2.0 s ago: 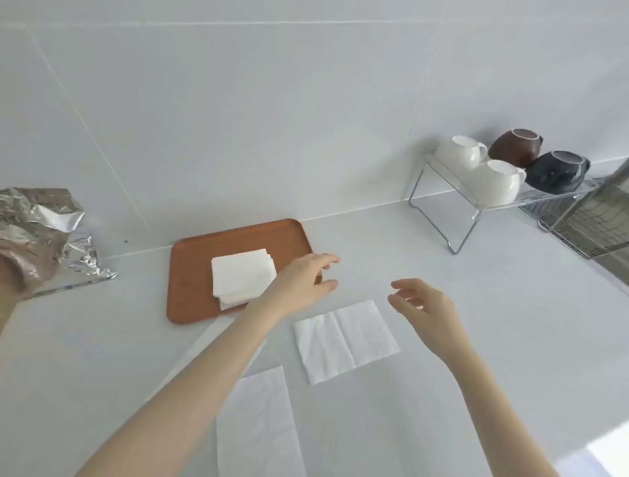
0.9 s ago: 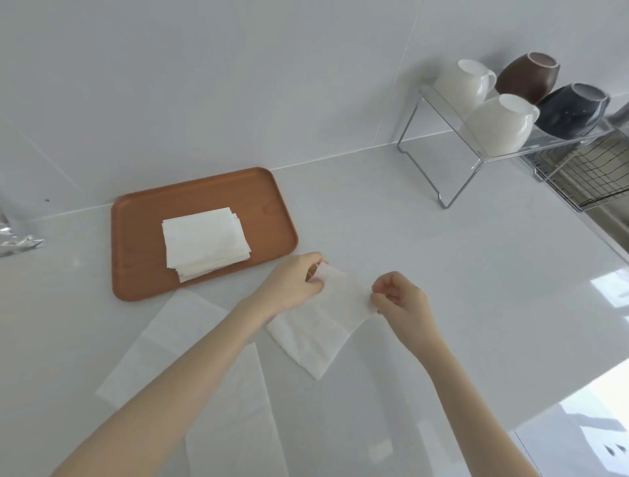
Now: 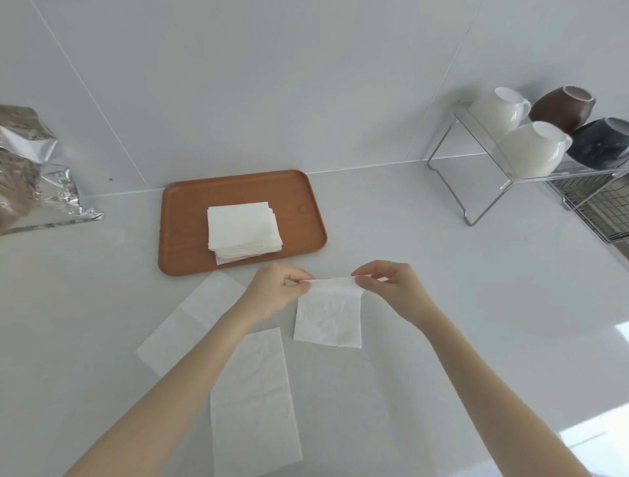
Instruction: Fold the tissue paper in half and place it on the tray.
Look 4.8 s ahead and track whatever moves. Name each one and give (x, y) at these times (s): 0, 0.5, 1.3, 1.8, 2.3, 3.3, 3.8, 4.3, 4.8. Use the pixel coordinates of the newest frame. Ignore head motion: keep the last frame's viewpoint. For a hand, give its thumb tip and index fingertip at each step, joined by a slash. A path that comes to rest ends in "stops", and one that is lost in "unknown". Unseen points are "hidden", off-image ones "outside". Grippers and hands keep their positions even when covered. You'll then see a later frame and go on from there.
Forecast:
white tissue paper: (328, 313) (327, 320) (307, 303) (238, 213) (240, 223) stops
white tissue paper: (254, 401) (254, 401) (254, 401) (254, 401) (254, 401) (257, 368) (292, 283) (303, 330) (295, 346)
left hand: (308, 284)/(316, 282) (295, 304)/(307, 300) (284, 284)/(284, 279) (209, 197)/(208, 189) (201, 220)/(202, 204) (227, 323)/(225, 324) (258, 283)/(261, 280) (277, 280)/(283, 278) (268, 332)/(276, 331)
right hand: (357, 279)/(353, 278) (364, 302)/(355, 305) (335, 288)/(332, 279) (267, 195)/(270, 195) (272, 203)/(269, 191) (284, 310)/(281, 310) (329, 281)/(326, 280) (336, 286)/(336, 284) (331, 334)/(330, 336)

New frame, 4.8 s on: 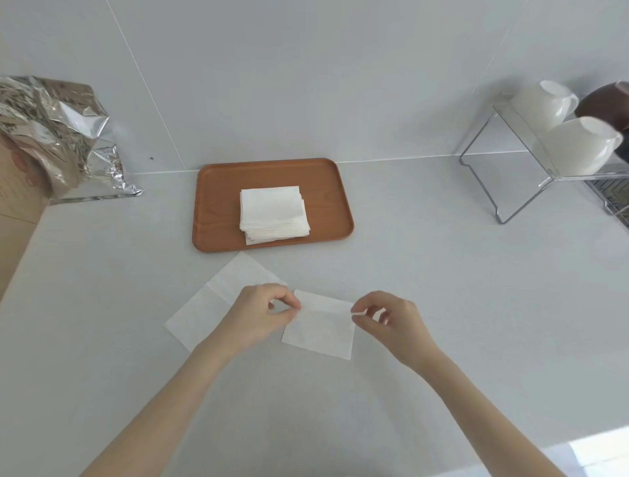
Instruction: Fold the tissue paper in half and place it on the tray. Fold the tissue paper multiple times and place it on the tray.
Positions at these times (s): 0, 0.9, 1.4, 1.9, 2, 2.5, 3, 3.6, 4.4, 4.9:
white tissue paper: (320, 326) (320, 330) (309, 315) (276, 213) (272, 203) stops
white tissue paper: (218, 300) (218, 300) (218, 300) (218, 300) (218, 300) (218, 300) (227, 306) (234, 314) (270, 279) (281, 323)
left hand: (295, 310)/(303, 309) (303, 296)/(301, 292) (286, 293)/(286, 291) (244, 195)/(248, 190) (241, 184)/(246, 181) (247, 203)/(249, 195) (231, 266)/(237, 260) (241, 267)/(250, 259) (251, 304)/(255, 300) (261, 334)/(267, 337)
right hand: (356, 317)/(356, 318) (356, 306)/(353, 302) (342, 301)/(341, 299) (305, 189)/(306, 182) (300, 182)/(294, 178) (294, 195)/(290, 189) (281, 278)/(284, 281) (282, 281)/(282, 280) (313, 297)/(304, 295) (318, 323)/(309, 323)

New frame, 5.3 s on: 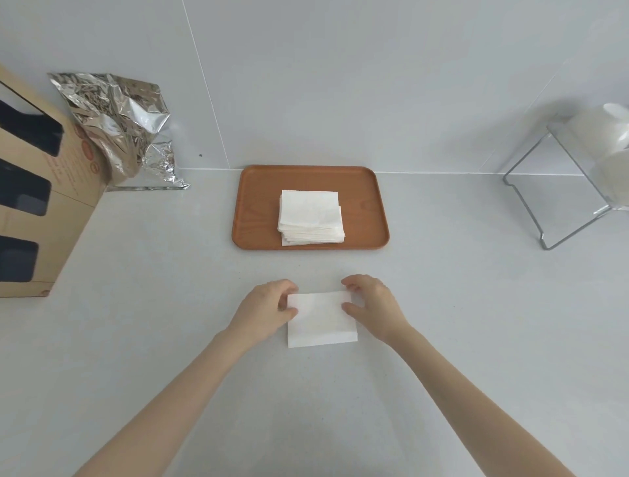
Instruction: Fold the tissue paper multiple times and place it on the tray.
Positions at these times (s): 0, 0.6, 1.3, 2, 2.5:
white tissue paper: (322, 319) (314, 313) (313, 303) (308, 190) (307, 200)
left hand: (294, 309)/(297, 291) (289, 339)/(294, 326) (288, 309)/(293, 313) (286, 178)/(289, 178) (288, 207)/(283, 184)
right hand: (346, 305)/(342, 284) (339, 355)/(337, 346) (335, 325)/(335, 316) (334, 193)/(329, 179) (330, 208)/(336, 187)

